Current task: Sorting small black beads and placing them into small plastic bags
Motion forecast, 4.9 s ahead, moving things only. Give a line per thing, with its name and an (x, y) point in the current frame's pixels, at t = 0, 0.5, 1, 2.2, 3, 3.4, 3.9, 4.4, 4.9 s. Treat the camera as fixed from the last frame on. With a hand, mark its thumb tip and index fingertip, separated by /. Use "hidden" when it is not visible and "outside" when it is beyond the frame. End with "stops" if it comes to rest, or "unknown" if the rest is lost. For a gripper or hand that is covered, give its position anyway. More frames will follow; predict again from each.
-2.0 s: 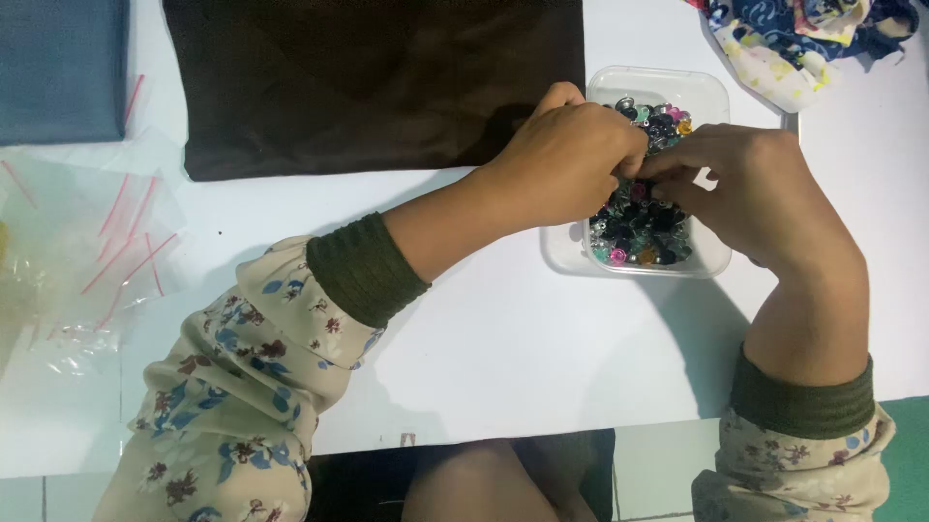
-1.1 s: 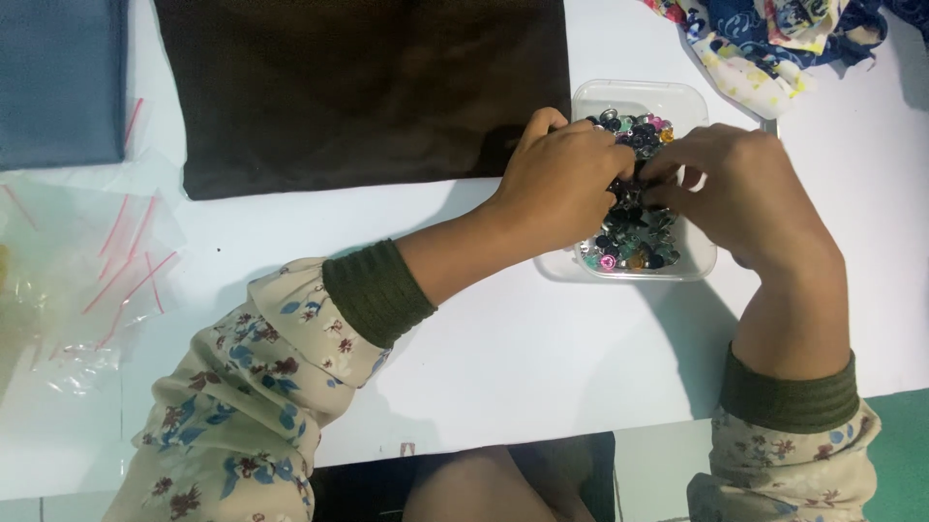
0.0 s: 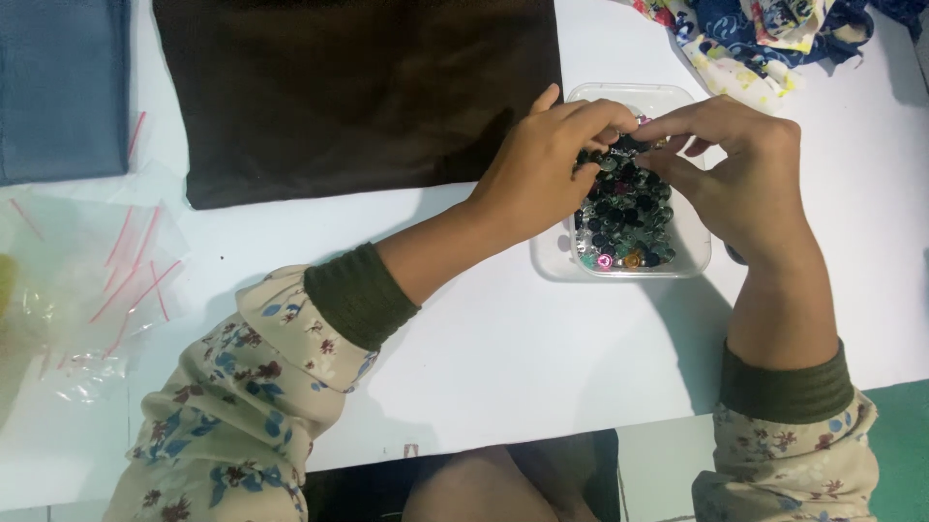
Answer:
small black bead: hidden (476, 216) (426, 213) hidden (420, 213) stops
small black bead: hidden (483, 223) (437, 213) hidden (438, 210) stops
small black bead: hidden hidden hidden hidden hidden hidden hidden (419, 180) (420, 231)
small black bead: hidden hidden hidden hidden hidden hidden hidden (483, 203) (438, 234)
left hand: (587, 166)/(629, 134) (475, 210)/(472, 211) (416, 213)/(419, 213) (467, 220)/(473, 168) (574, 154)/(587, 169) (582, 142)/(594, 154) (580, 129)/(601, 128) (413, 190)/(418, 181) (412, 242)/(415, 232)
right hand: (638, 158)/(638, 132) (486, 229)/(480, 231) (440, 212)/(438, 215) (538, 145)/(532, 137) (632, 162)/(634, 165) (645, 158)/(631, 159) (635, 125)/(608, 97) (486, 201)/(469, 190) (449, 235)/(436, 226)

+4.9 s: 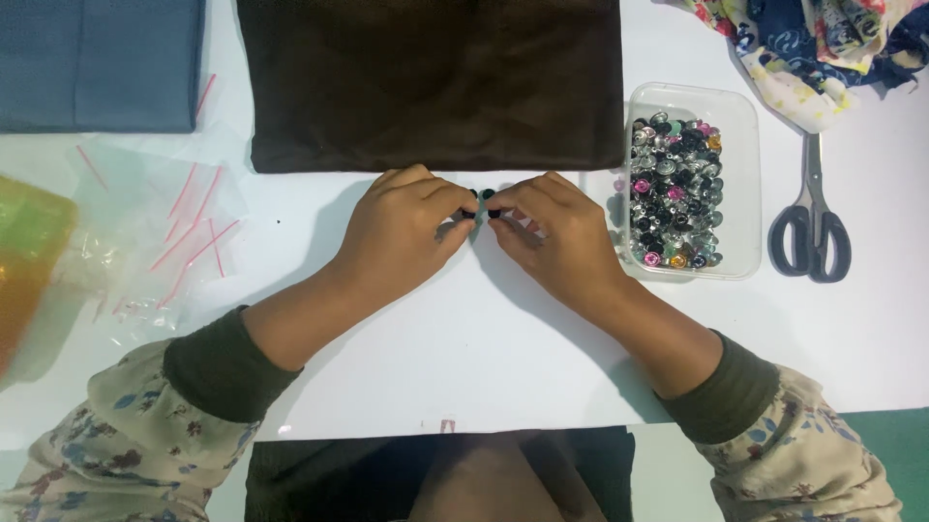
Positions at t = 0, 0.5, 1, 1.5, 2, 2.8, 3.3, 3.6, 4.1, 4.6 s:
small black bead: hidden hidden hidden hidden hidden hidden (666, 127) (592, 165) (469, 229) (464, 228)
small black bead: hidden hidden hidden hidden hidden hidden (685, 112) (655, 112) (495, 223) (488, 220)
left hand: (464, 220)/(470, 210) (468, 221)/(469, 213) (472, 216)/(474, 205) (599, 187)/(609, 185) (626, 121)/(633, 149) (628, 138)/(646, 151) (666, 143)/(659, 120) (578, 156)/(566, 129) (466, 244)/(465, 229) (463, 239)/(459, 224)
right hand: (502, 217)/(493, 205) (498, 213)/(491, 210) (517, 194)/(511, 196) (762, 92)/(756, 72) (692, 138)/(682, 126) (709, 152)/(675, 146) (691, 117)/(689, 107) (654, 109)/(663, 106) (501, 214)/(495, 217) (496, 215)/(484, 208)

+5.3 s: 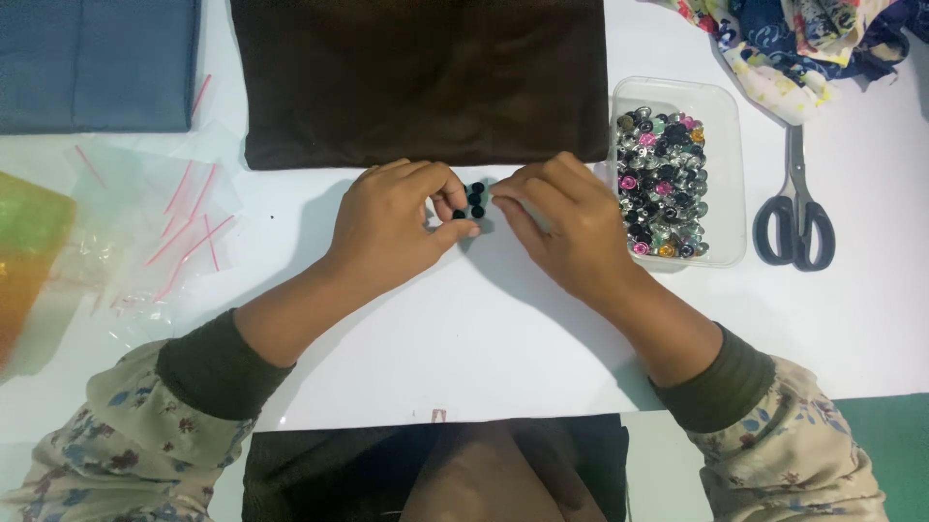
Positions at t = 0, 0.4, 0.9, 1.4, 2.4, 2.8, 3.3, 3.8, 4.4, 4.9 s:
small black bead: hidden hidden hidden hidden hidden (522, 160) (462, 241) (458, 230) stops
left hand: (467, 228)/(457, 212) (537, 193)/(543, 181) (630, 117)/(645, 127) (645, 115)/(655, 130) (648, 99)/(664, 101) (518, 165)/(530, 154) (459, 246)/(455, 236) (449, 237)/(446, 224) (190, 159)/(184, 160) (127, 254)/(116, 161)
right hand: (501, 191)/(497, 196) (605, 122)/(593, 127) (696, 120)/(684, 108) (693, 140)/(672, 126) (698, 114)/(678, 100) (563, 173)/(549, 193) (489, 222)/(487, 227) (486, 223)/(479, 228) (369, 255)/(370, 263) (185, 219)/(154, 184)

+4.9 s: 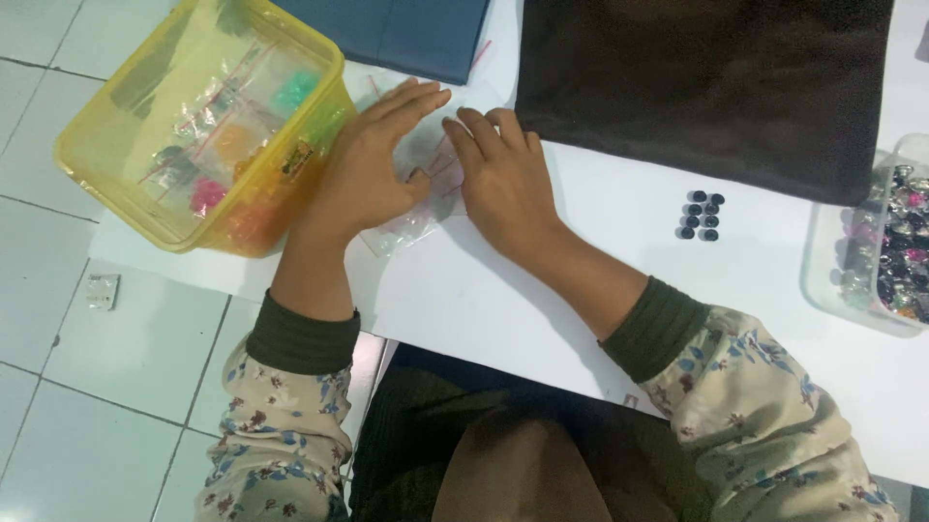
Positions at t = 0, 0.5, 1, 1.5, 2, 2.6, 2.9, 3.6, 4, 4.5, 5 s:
small clear zip bag: hidden (444, 155) (450, 142) (455, 132) (529, 148) (679, 152) (657, 193) (641, 219) (647, 231) (637, 201) (637, 193)
left hand: (414, 174)/(448, 94) (427, 161)/(442, 154) (433, 127)/(442, 127) (445, 109)/(440, 119) (523, 150)/(519, 144) (672, 142)/(653, 153) (666, 181)/(638, 182) (674, 214)/(658, 193) (662, 224)/(696, 181) (665, 205)/(679, 160) (668, 209)/(674, 133)
right hand: (459, 157)/(449, 121) (468, 153)/(462, 154) (465, 135)/(463, 128) (463, 141)/(462, 113) (541, 133)/(538, 128) (700, 168)/(710, 144) (675, 187)/(675, 185) (677, 216)/(657, 200) (678, 248)/(661, 218) (777, 140)/(766, 126) (708, 191)/(707, 178)

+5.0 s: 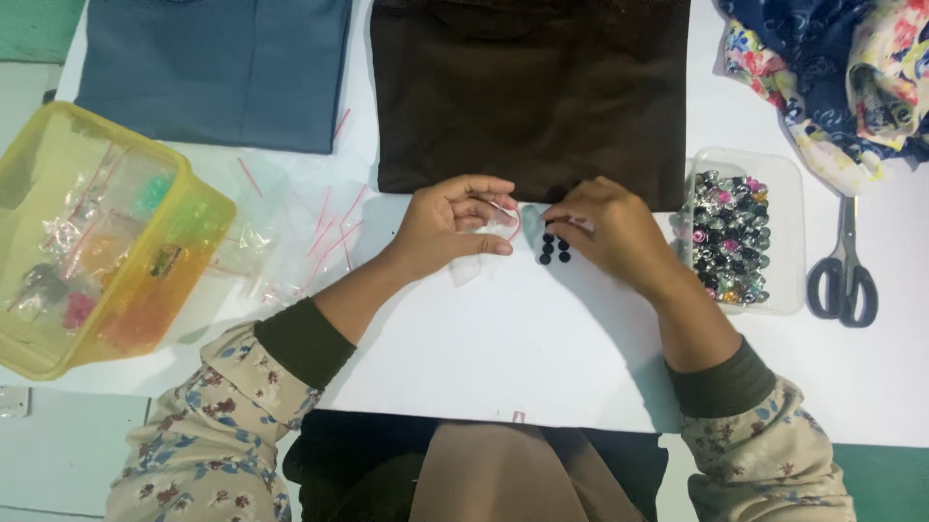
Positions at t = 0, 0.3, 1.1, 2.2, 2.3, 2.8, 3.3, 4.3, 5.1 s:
small black bead: (547, 238) (547, 238) (547, 238) (547, 238) (547, 238) (547, 238) (547, 238) (532, 254) hidden
small black bead: (563, 236) (563, 236) (563, 236) (562, 237) (562, 238) (534, 232) hidden hidden hidden
right hand: (550, 227)/(548, 216) (552, 216)/(547, 207) (575, 230)/(563, 219) (572, 240)/(558, 227) (570, 247)/(560, 232) (534, 241)/(534, 222) (545, 227)/(536, 209) (553, 249)/(546, 243) (540, 249)/(532, 241)

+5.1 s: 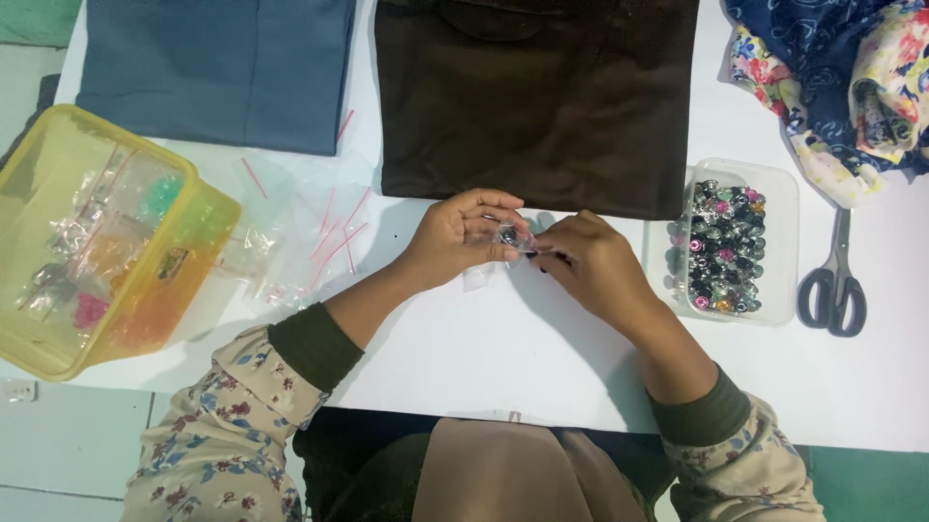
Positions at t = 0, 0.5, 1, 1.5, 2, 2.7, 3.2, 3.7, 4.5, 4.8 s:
small black bead: (560, 252) (560, 252) (560, 252) (560, 252) (560, 252) (562, 255) (540, 244) hidden hidden hidden
small black bead: (544, 268) (544, 268) (544, 268) (548, 265) (535, 241) hidden hidden hidden hidden hidden
small black bead: (566, 264) (566, 264) (566, 264) (566, 264) (566, 264) (566, 264) (566, 264) (566, 264) (527, 246) hidden
right hand: (541, 254)/(534, 247) (547, 243)/(543, 235) (540, 234)/(535, 222) (549, 272)/(541, 259) (538, 242)/(533, 238) (566, 263)/(560, 246) (532, 249)/(536, 238) (565, 240)/(565, 229) (530, 250)/(528, 236) (547, 231)/(545, 215)

